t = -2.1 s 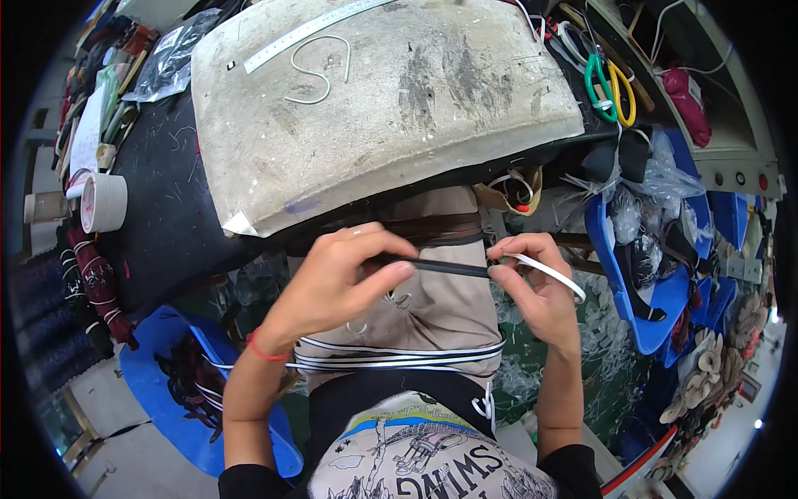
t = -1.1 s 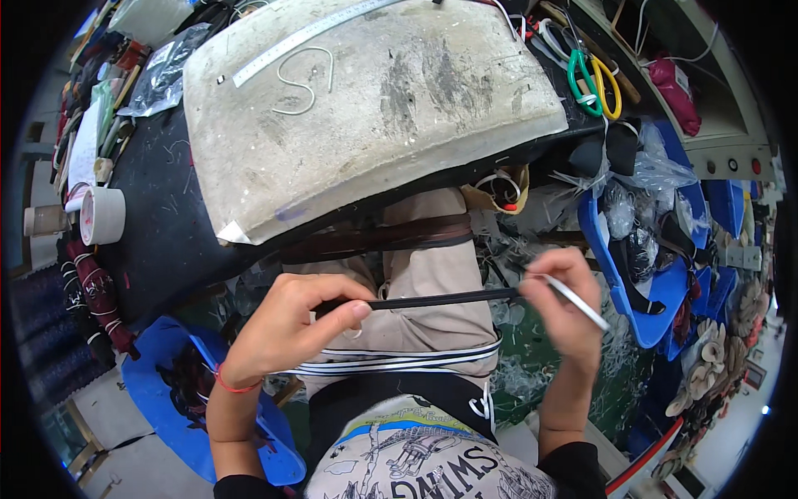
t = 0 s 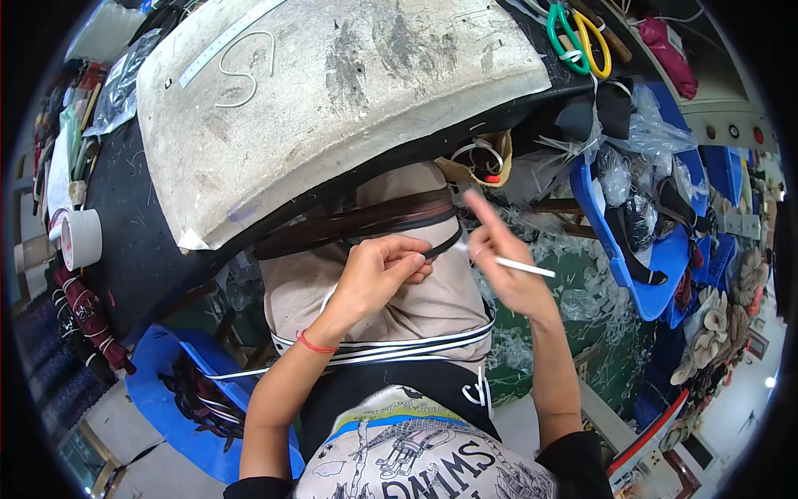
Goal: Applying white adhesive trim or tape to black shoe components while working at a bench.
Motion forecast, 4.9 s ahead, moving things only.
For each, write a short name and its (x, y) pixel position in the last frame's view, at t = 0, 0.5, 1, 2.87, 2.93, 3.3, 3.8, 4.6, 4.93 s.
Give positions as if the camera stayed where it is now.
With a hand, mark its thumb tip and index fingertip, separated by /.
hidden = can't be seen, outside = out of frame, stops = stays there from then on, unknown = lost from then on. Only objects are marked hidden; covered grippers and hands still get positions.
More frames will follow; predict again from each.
nearly used-up thin white tape roll: (521, 267) (485, 265) (500, 254) (499, 234) (497, 232) (501, 236) stops
black strap: (439, 248) (419, 257) (430, 252) (348, 277) (346, 278) (374, 269) (381, 269) (346, 278) (362, 276)
left hand: (415, 257)/(423, 247) (418, 260)/(425, 251) (417, 255)/(419, 253) (216, 308)/(219, 312) (218, 309)/(216, 305) (390, 264)/(386, 254) (329, 284)/(325, 285) (192, 318)/(190, 317) (303, 282)/(299, 269)
right hand: (478, 243)/(472, 197) (435, 258)/(424, 224) (455, 242)/(460, 236) (471, 243)/(458, 241) (470, 245)/(457, 242) (475, 244)/(462, 239) stops

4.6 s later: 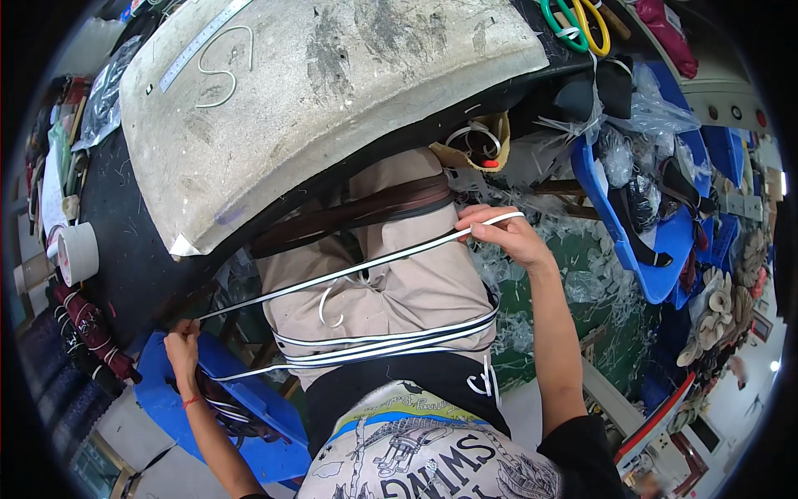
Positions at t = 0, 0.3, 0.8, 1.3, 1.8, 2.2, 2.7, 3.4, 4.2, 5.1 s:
nearly used-up thin white tape roll: (500, 218) (502, 219) (499, 215) (498, 217) (549, 262) (565, 250) (551, 252) hidden hidden hidden
black strap: (343, 273) (358, 271) (397, 258) (364, 271) (390, 268) (342, 303) (292, 303) (350, 286) hidden hidden
left hand: (193, 323)/(191, 322) (298, 281)/(293, 269) (387, 265)/(382, 265) (264, 311)/(262, 312) (387, 295)/(383, 241) (438, 299)/(438, 292) (402, 273)/(401, 258) (365, 292)/(363, 278) (198, 281)/(192, 266) (71, 254)/(78, 238)
right hand: (471, 230)/(459, 228) (473, 230)/(461, 227) (471, 231)/(457, 229) (472, 230)/(457, 229) (495, 259)/(498, 250) (520, 227)/(522, 233) (520, 244)/(523, 242) (399, 251)/(389, 251) (590, 185)/(612, 164) (211, 265)/(196, 246)

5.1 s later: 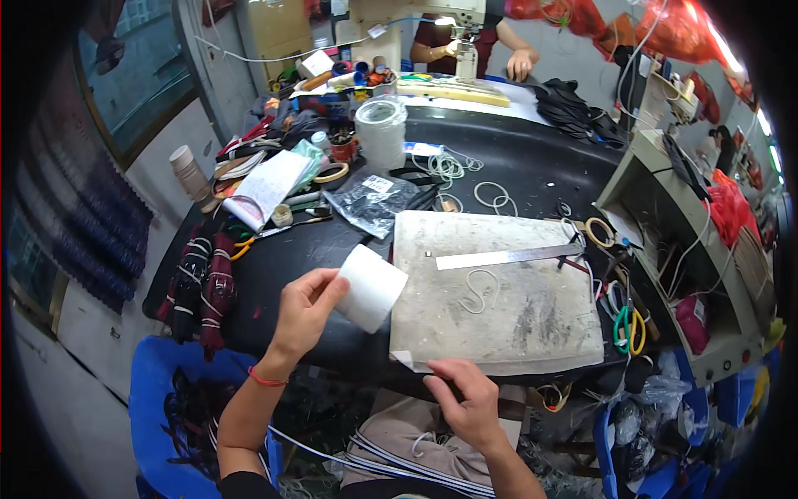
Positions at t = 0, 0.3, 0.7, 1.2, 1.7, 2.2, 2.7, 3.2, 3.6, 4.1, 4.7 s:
wide white tape roll: (369, 288) (270, 249) stops
clear plastic bag of tape rolls: (380, 133) (380, 133) (391, 131) (398, 124) (400, 126) (400, 126) (400, 126) (387, 121) (376, 136) (372, 139) (384, 130)
thin white tape roll: hidden hidden hidden (376, 69) (511, 317) (510, 378) (430, 252) (489, 287) stops
thin white tape roll: hidden hidden hidden (380, 70) (517, 319) (515, 381) (552, 318) (544, 294) (545, 296) (547, 298) (551, 303)
left hand: (342, 277)/(344, 273) (297, 250)/(290, 243) (403, 112)/(399, 114) (395, 95)/(394, 90) (496, 352)/(499, 340) (482, 398)/(491, 393) (421, 289)/(423, 277) (399, 100)/(404, 91) (379, 131)/(379, 126) (376, 134)/(372, 131) (474, 308)/(485, 292)
right hand: (437, 380)/(439, 366) (476, 378)/(478, 369) (477, 316)/(477, 311) (478, 314)/(477, 309) (505, 346)/(507, 331) (494, 398)/(503, 394) (564, 330)/(556, 336) (562, 308)/(571, 297) (558, 310)/(566, 302) (558, 312)/(566, 304) (566, 323)/(563, 314)

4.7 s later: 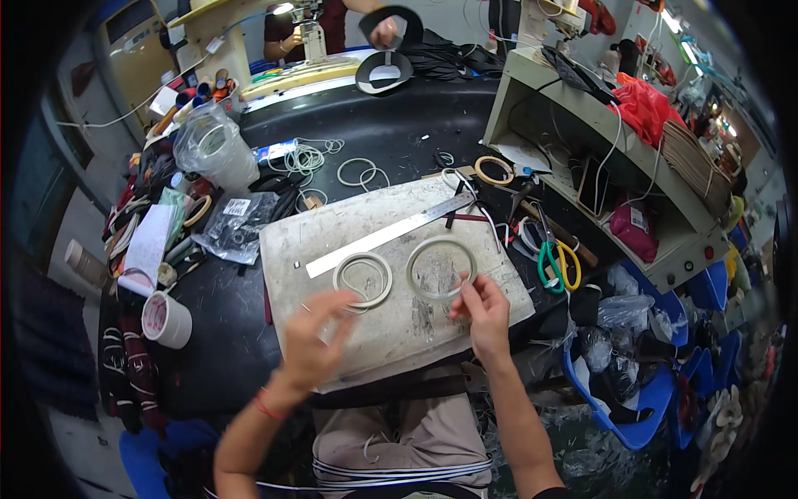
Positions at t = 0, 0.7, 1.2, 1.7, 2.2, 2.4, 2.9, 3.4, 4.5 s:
thin white tape roll: (441, 268) (444, 364) (469, 403) (539, 315) (569, 169) (574, 173) (501, 257) (479, 415) (562, 402)
slim off-white tape ring: hidden hidden hidden hidden hidden hidden (453, 197) (456, 215) (456, 215)
brown strap: hidden hidden hidden hidden hidden hidden hidden (416, 393) (424, 419)
left hand: (345, 312)/(347, 291) (416, 392)/(425, 371) (425, 420)/(436, 404) (374, 370)/(377, 351) (381, 384)/(385, 365) (384, 385)/(387, 366) (383, 368)/(387, 350) (384, 409)/(387, 396) (309, 441)/(303, 443)
right hand: (467, 285)/(461, 275) (459, 372)/(449, 361) (463, 403)/(426, 364) (497, 287)/(508, 270) (560, 163)/(561, 151) (565, 160)/(568, 151) (471, 243)/(471, 225) (450, 399)/(453, 384) (535, 385)/(541, 370)

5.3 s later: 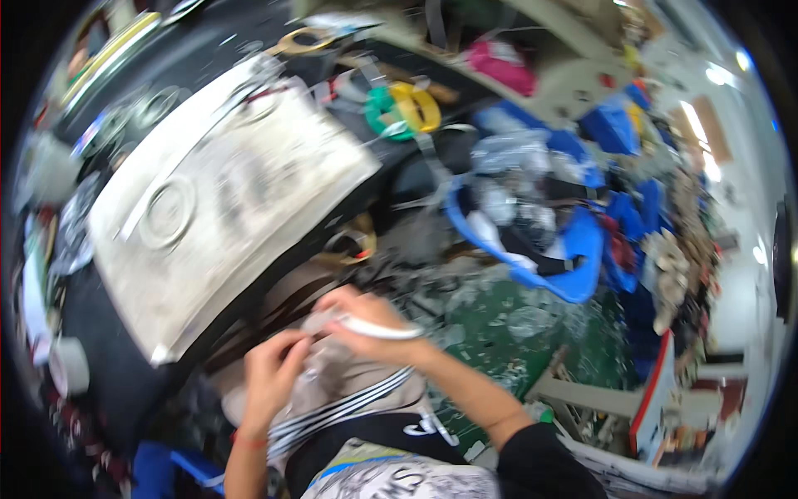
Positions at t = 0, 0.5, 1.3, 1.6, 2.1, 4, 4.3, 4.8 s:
thin white tape roll: (378, 328) (384, 332) (383, 311) (386, 305) (388, 293) stops
brown strap: (312, 327) (321, 345) (328, 340) (334, 332) (310, 351) (277, 369) (291, 361) (301, 356)
left hand: (305, 344)/(311, 342) (318, 348)/(328, 333) (312, 354)/(321, 343) (324, 343)/(323, 349) (274, 374)/(276, 380) (186, 424)/(184, 427) (263, 372)/(259, 366) (280, 368)/(277, 377)
right hand: (325, 333)/(320, 314) (339, 327)/(317, 306) (346, 327)/(347, 319) (345, 321)/(345, 321) (354, 307)/(348, 320) stops

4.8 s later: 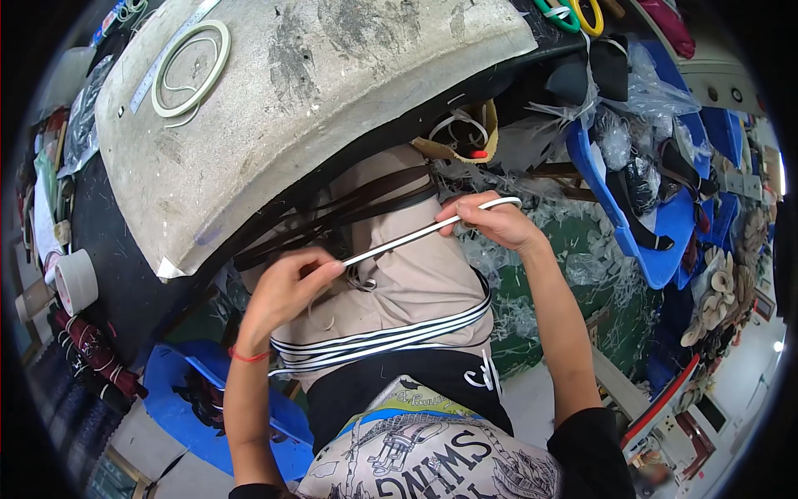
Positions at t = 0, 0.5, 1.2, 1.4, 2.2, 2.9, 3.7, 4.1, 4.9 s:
thin white tape roll: (499, 202) (497, 203) (499, 204) (500, 204) (494, 205) (626, 277) (497, 252) (539, 232) (519, 256)
brown strap: (368, 256) (339, 270) (370, 260) (392, 251) (344, 270) (395, 336) hidden hidden hidden
brown strap: hidden hidden hidden hidden hidden hidden (375, 259) (361, 248) (437, 236)
left hand: (338, 268)/(331, 277) (225, 323)/(226, 330) (377, 266)/(367, 257) (377, 261)/(368, 267) (236, 319)/(233, 328) (371, 357)/(369, 341) (318, 274)/(326, 259) (260, 348)/(253, 348) (414, 245)/(413, 241)
right hand: (457, 209)/(439, 219) (455, 211)/(439, 221) (457, 213)/(440, 220) (457, 210)/(441, 219) (452, 219)/(439, 222) (603, 226)/(607, 224) (432, 249)/(430, 227) (493, 212)/(501, 183) (466, 224)/(457, 212)

